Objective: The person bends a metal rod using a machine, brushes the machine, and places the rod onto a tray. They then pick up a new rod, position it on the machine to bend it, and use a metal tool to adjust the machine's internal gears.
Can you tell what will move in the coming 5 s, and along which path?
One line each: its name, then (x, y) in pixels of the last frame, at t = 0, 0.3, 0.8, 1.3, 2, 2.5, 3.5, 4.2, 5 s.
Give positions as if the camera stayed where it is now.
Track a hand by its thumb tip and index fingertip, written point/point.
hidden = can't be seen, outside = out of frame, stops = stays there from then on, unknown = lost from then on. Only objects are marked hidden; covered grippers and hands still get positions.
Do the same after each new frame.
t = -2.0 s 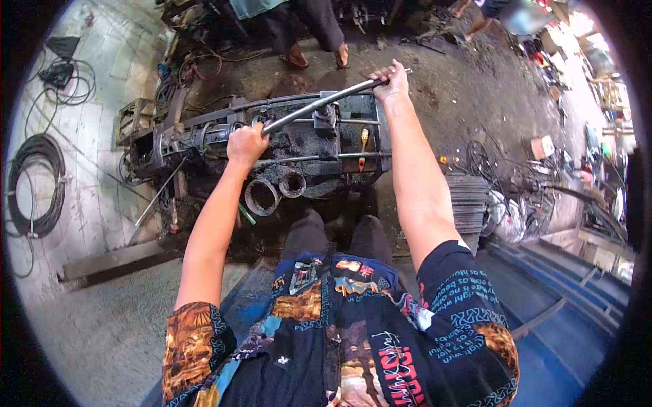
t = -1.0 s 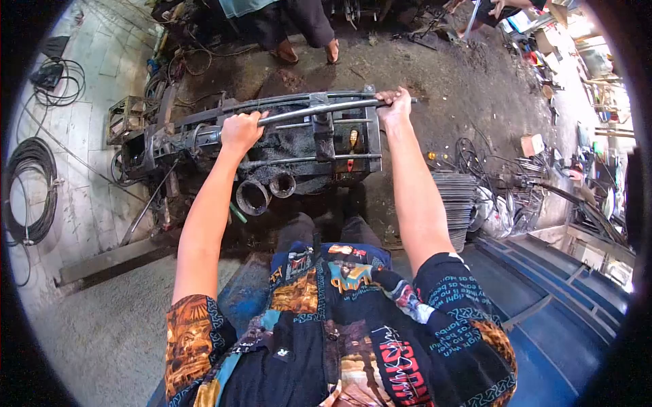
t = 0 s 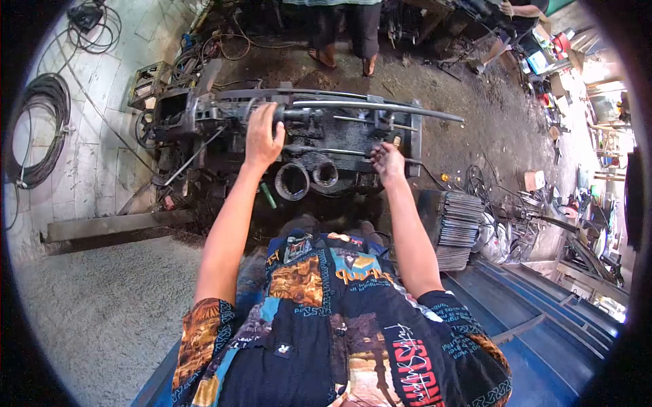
thin metal bar tool: (194, 157) (194, 157) (194, 157) (194, 157) (188, 160) (162, 155) (165, 147) (155, 139) (147, 143)
left hand: (279, 123)/(274, 105) (266, 134)/(258, 116) (267, 134)/(256, 114) (198, 84)/(192, 66) (127, 113)/(126, 109) (179, 171)/(176, 157) (142, 120)/(137, 125) (141, 124)/(136, 127) (143, 113)/(140, 120)
right hand: (385, 143)/(379, 143) (328, 149)/(327, 150) (312, 151)/(308, 154) (240, 128)/(237, 133) (197, 139)/(193, 142) (171, 139)/(171, 138) (173, 130)/(182, 128) (163, 126)/(172, 122) (162, 135)/(159, 133)

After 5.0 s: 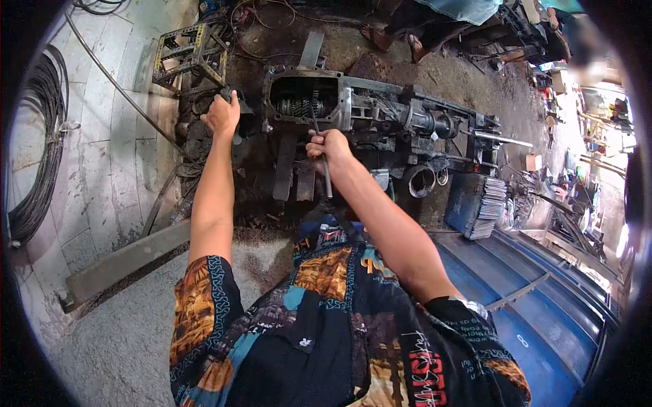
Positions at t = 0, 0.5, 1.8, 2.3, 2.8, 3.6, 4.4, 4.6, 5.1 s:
long steel rod: (504, 139) (504, 139) (504, 139) (504, 139) (504, 139) (493, 133) (488, 130) stops
thin metal bar tool: (323, 153) (367, 170) (412, 175) (400, 169) (389, 172) stops
wooden brush with red-tipped handle: (495, 168) (495, 168) (495, 168) (495, 168) (495, 168) (495, 168) (481, 158) (480, 157) (483, 185)
green-handled lever: (392, 193) (392, 193) (392, 193) (392, 193) (388, 191) (381, 189) (404, 187) (403, 189) (400, 192)
left hand: (235, 93)/(220, 102) (271, 152)/(254, 155) (334, 146)/(327, 127) (357, 146)/(351, 127) (366, 169)/(356, 157) (389, 198)/(389, 200) (420, 192)/(409, 196) (432, 189)/(424, 188) (442, 124)/(437, 119)
right hand: (318, 135)/(313, 132) (359, 150)/(348, 152) (401, 152)/(398, 155) (409, 148)/(389, 155) (478, 150)/(476, 147) (503, 132)/(499, 130) (477, 171)/(478, 168) (475, 165)/(476, 167) (481, 193)/(479, 192)

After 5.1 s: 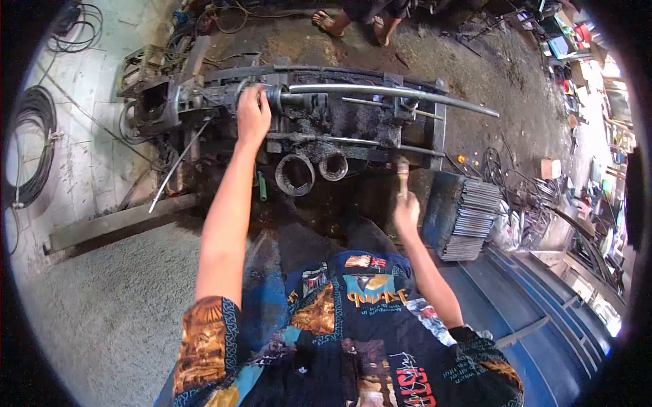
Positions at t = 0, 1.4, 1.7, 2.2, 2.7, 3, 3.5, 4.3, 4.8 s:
long steel rod: (397, 92) (392, 98) (389, 98) (381, 99) (379, 96) (379, 101) (374, 102) (381, 91) (380, 87)
wooden brush with red-tipped handle: (402, 181) (409, 125) (409, 125) (409, 125) (409, 125) (409, 125) (409, 125) (415, 136) (418, 141)
left hand: (263, 92)/(261, 87) (276, 66)/(276, 59) (274, 65)/(276, 60) (275, 64)/(277, 59) (275, 64)/(277, 56) (276, 65)/(277, 56) (275, 65)/(275, 55) (276, 94)/(267, 83) (273, 186)/(263, 186)
right hand: (400, 194)/(402, 194) (417, 160)/(421, 161) (426, 99)/(421, 93) (400, 83)/(389, 82) (393, 83)/(383, 84) (382, 89)/(390, 88) (380, 86)/(390, 85) (404, 113)/(403, 112) (407, 156)/(417, 160)

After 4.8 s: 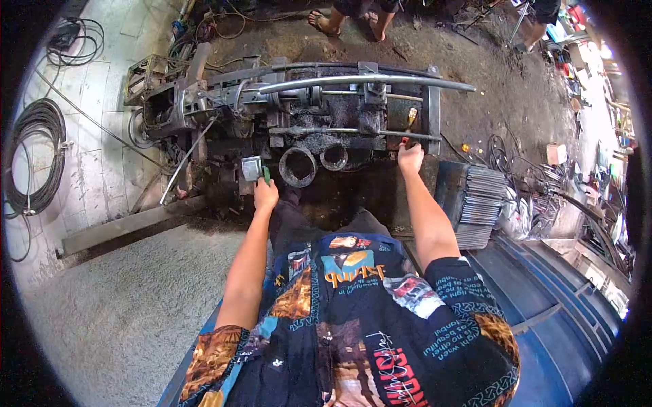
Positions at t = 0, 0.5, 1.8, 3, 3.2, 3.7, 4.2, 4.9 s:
wooden brush with red-tipped handle: (409, 126) (405, 124) (328, 134) (339, 71) (346, 40) (347, 37) (347, 38) (350, 46)
right hand: (402, 143)/(412, 147) (394, 138)/(404, 141) (336, 142)/(338, 129) (365, 98)/(367, 83) (367, 63)/(370, 52) stops

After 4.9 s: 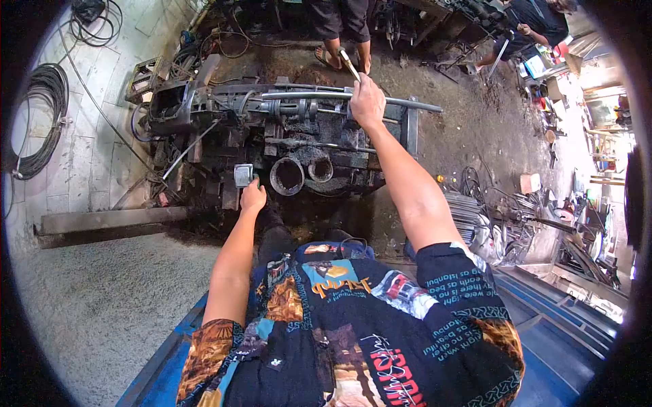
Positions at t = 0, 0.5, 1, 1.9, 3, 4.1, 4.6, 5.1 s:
wooden brush with red-tipped handle: (349, 65) (330, 132) (322, 139) (324, 138) (321, 134) (333, 65) stops
right hand: (355, 84)/(360, 77) (334, 147)/(339, 135) (324, 153)/(328, 142) (327, 151)/(331, 143) (325, 145)/(329, 133) (341, 81)/(344, 72) stops

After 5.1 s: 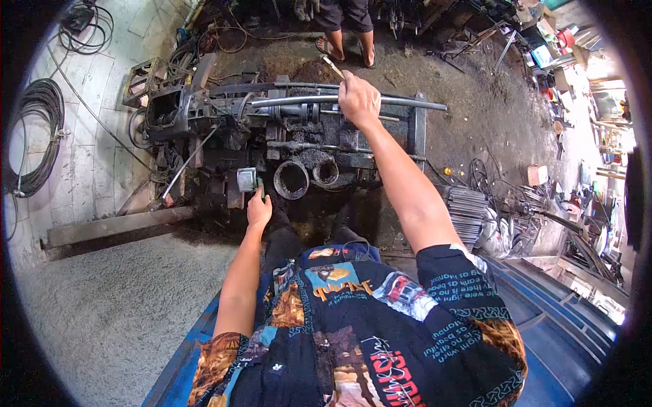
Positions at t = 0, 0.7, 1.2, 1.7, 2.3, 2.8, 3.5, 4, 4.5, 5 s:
long steel rod: (350, 99) (350, 98) (347, 98) (347, 98) (347, 98) (347, 98) (342, 98) (336, 96) stops
wooden brush with red-tipped handle: (333, 67) (333, 64) (335, 143) (325, 124) (405, 153) hidden hidden (384, 158) hidden hidden
left hand: (268, 195)/(261, 184) (268, 196)/(260, 186) (268, 195)/(261, 184) (268, 195)/(261, 186) (266, 194)/(261, 186) (266, 193)/(258, 189) (267, 200)/(265, 203) (275, 199)/(270, 203) (240, 211)/(234, 209) (163, 161)/(163, 156)
right hand: (344, 82)/(347, 74) (344, 82)/(347, 72) (340, 160)/(344, 145) (327, 140)/(334, 128) (403, 164)/(401, 163) (336, 68)/(342, 59) (335, 78)/(342, 76) (335, 79)/(341, 74) (340, 73)/(343, 62) (208, 145)/(207, 157)

